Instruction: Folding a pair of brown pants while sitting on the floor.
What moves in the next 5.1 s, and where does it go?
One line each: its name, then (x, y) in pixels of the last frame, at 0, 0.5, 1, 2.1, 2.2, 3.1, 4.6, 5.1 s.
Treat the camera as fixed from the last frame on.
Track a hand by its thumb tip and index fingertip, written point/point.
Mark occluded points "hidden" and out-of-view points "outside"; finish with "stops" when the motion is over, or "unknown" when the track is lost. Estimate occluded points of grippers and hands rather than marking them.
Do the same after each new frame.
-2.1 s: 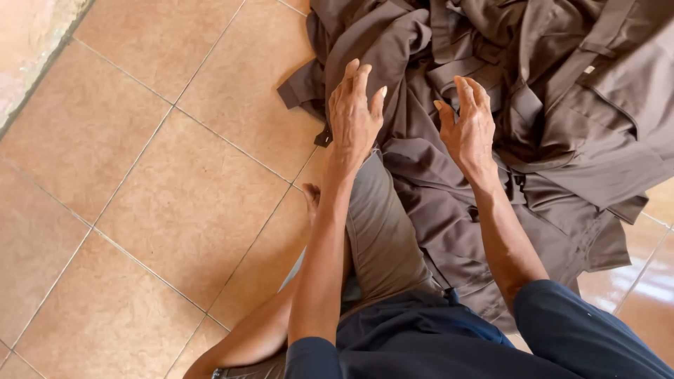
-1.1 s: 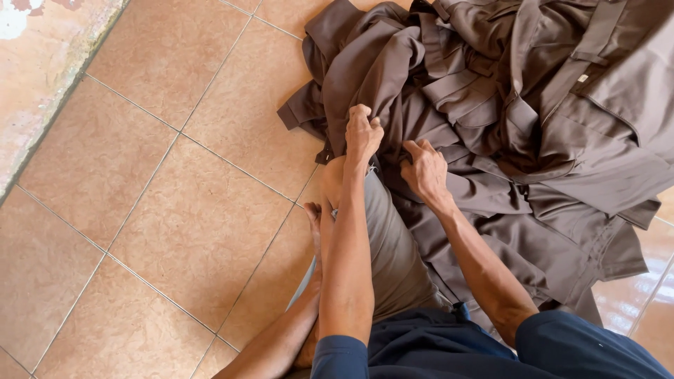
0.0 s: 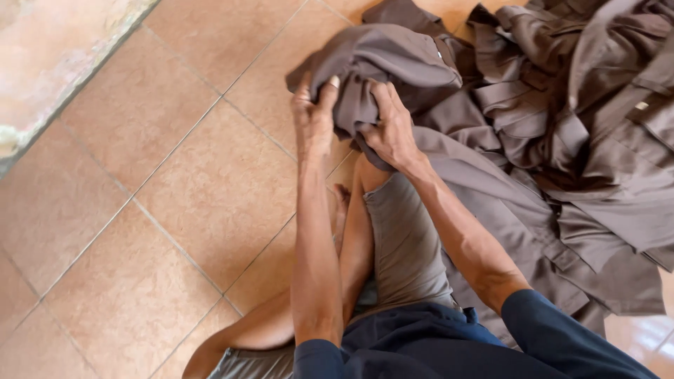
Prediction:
brown pants: (384, 79) (144, 191) (224, 226) (212, 260) (217, 260) (233, 237) (239, 243) (250, 251)
left hand: (338, 80)/(329, 67) (50, 206)/(20, 191) (215, 278)/(217, 275) (265, 278)/(228, 276) (259, 279)/(228, 272) (275, 255)/(256, 249) (270, 254)/(251, 254) (285, 268)/(276, 266)
right hand: (360, 123)/(360, 87) (150, 201)/(127, 169) (247, 277)/(216, 253) (263, 259)/(241, 228) (278, 247)/(260, 232) (287, 249)/(277, 227) (279, 209)/(277, 206) (277, 219)/(271, 208)

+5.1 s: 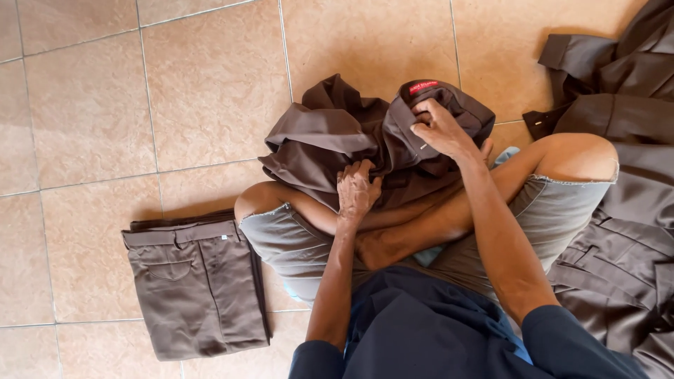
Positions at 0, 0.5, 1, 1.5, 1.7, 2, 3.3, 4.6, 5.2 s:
brown pants: (374, 142) (373, 138) (353, 139) (350, 128) (352, 109) (343, 113) (353, 122) (352, 135) (345, 137)
left hand: (379, 178)/(373, 170) (385, 178)/(376, 158) (421, 162)/(421, 133) (313, 100)/(311, 99) (310, 84)/(305, 77) (336, 113)/(330, 108) (309, 89)/(302, 79) (405, 119)/(406, 105) (399, 123)/(404, 103)
right hand: (412, 129)/(412, 112) (432, 132)/(432, 114) (434, 155)/(419, 146) (359, 203)/(353, 196) (387, 156)/(385, 135) (380, 187)/(375, 177) (439, 95)/(442, 106) (428, 153)/(425, 110) (425, 119)/(429, 98)

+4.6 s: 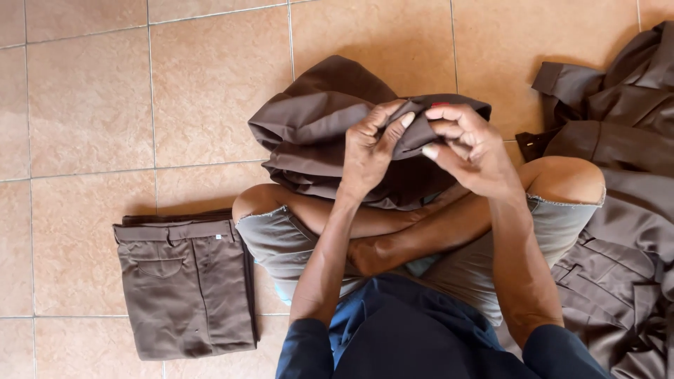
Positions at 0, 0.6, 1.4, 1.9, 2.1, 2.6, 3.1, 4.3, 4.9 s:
brown pants: (358, 132) (351, 133) (353, 129) (325, 108) (340, 98) (367, 93) (388, 90) (387, 96) (389, 103)
left hand: (410, 119)/(413, 105) (405, 122)/(410, 103) (344, 89)/(332, 80) (231, 53)/(212, 38) (203, 121)/(205, 131) (217, 136)/(220, 141) (217, 143)/(219, 148) (205, 153)/(211, 159) (204, 156)/(212, 161)
right hand: (430, 154)/(430, 112) (430, 121)/(434, 100) (412, 147)/(407, 142) (419, 148)/(411, 128) (487, 120)/(507, 96) (423, 143)/(418, 129) (445, 139)/(440, 97) (447, 148)/(445, 142) (423, 140)/(430, 137)

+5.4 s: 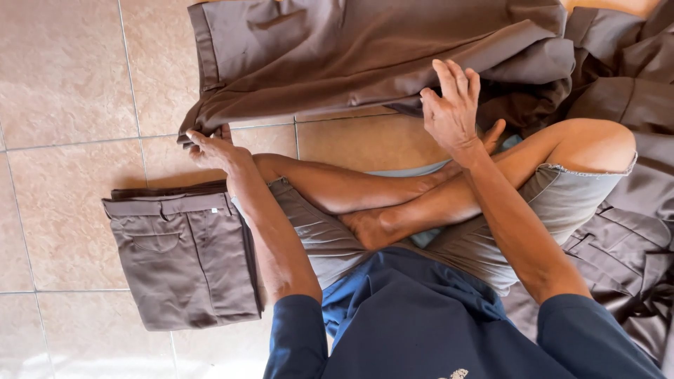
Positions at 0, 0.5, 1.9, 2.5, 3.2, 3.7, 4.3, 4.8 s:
brown pants: (390, 58) (389, 61) (371, 42) (389, 62) (357, 55) (348, 53) (340, 75) (335, 62)
left hand: (186, 132)/(195, 135) (191, 132)/(197, 141) (193, 122)/(201, 125) (294, 114)/(295, 114) (230, 72)/(252, 97) (230, 68)/(234, 81) (213, 144)/(207, 142) (327, 116)/(315, 88)
right hand: (428, 94)/(429, 95) (410, 126)/(411, 113) (500, 25)/(498, 17) (410, 98)/(408, 104) (423, 72)/(423, 55) (476, 32)/(476, 26) (398, 104)/(395, 104) (412, 103)/(416, 105)

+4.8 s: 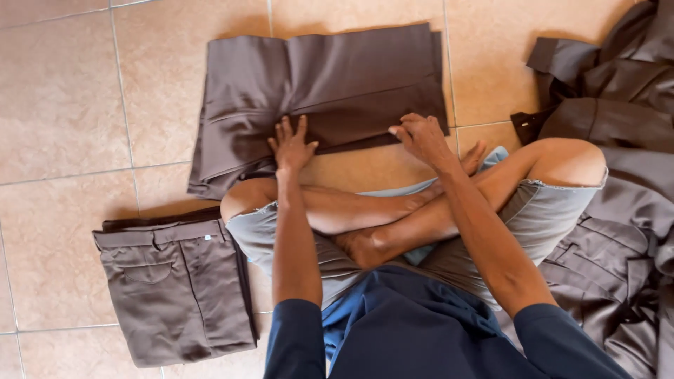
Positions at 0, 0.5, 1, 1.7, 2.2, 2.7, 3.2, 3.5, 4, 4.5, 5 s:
brown pants: (321, 95) (311, 97) (315, 95) (313, 103) (310, 106) (326, 102) (326, 104) (323, 106) (332, 107) (342, 113) (286, 117)
left hand: (315, 144)/(303, 118) (342, 151)/(339, 137) (345, 155)/(344, 146) (348, 152)/(347, 152) (351, 156)/(350, 157) (352, 151)/(330, 117) (356, 148)/(334, 115) (362, 150)/(341, 117) (359, 156)/(339, 124) (398, 170)/(375, 132) (284, 143)/(287, 147)
right hand: (395, 131)/(400, 133) (418, 95)/(429, 97) (429, 101)/(438, 102) (437, 98)/(444, 102) (440, 107)/(442, 101) (356, 126)/(356, 98) (419, 93)/(428, 65) (451, 87)/(455, 64) (471, 90)/(474, 92) (499, 41)/(504, 34) (347, 90)/(352, 87)

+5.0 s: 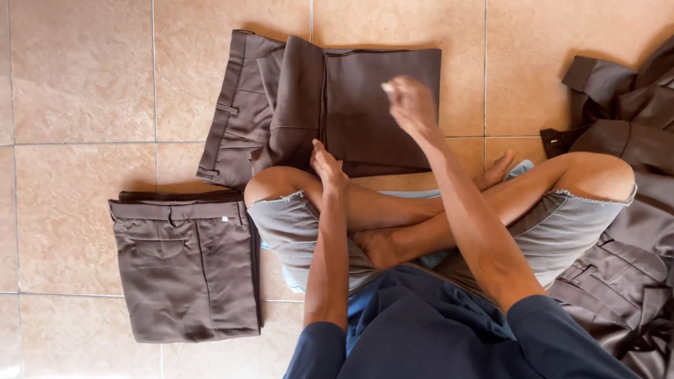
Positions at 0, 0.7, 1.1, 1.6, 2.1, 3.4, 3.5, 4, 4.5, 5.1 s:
brown pants: (321, 111) (349, 107) (359, 105) (356, 103) (365, 95) (348, 93) (352, 93) (359, 92) (350, 93) (348, 99)
left hand: (317, 137)/(317, 140) (410, 122)/(393, 129) (391, 133)/(383, 135) (376, 137)/(361, 128) (387, 105)/(370, 93) (358, 110)/(348, 109) (357, 110)/(347, 110) (374, 121)/(347, 98) (348, 113)/(310, 93) (316, 104)/(277, 88)
right hand: (390, 92)/(394, 90) (497, 102)/(511, 103) (512, 85)/(520, 102) (498, 94)/(505, 97) (515, 97)/(522, 106) (486, 96)/(498, 101) (486, 99)/(499, 103) (504, 100)/(510, 107) (488, 98)/(502, 103) (486, 102)/(498, 106)

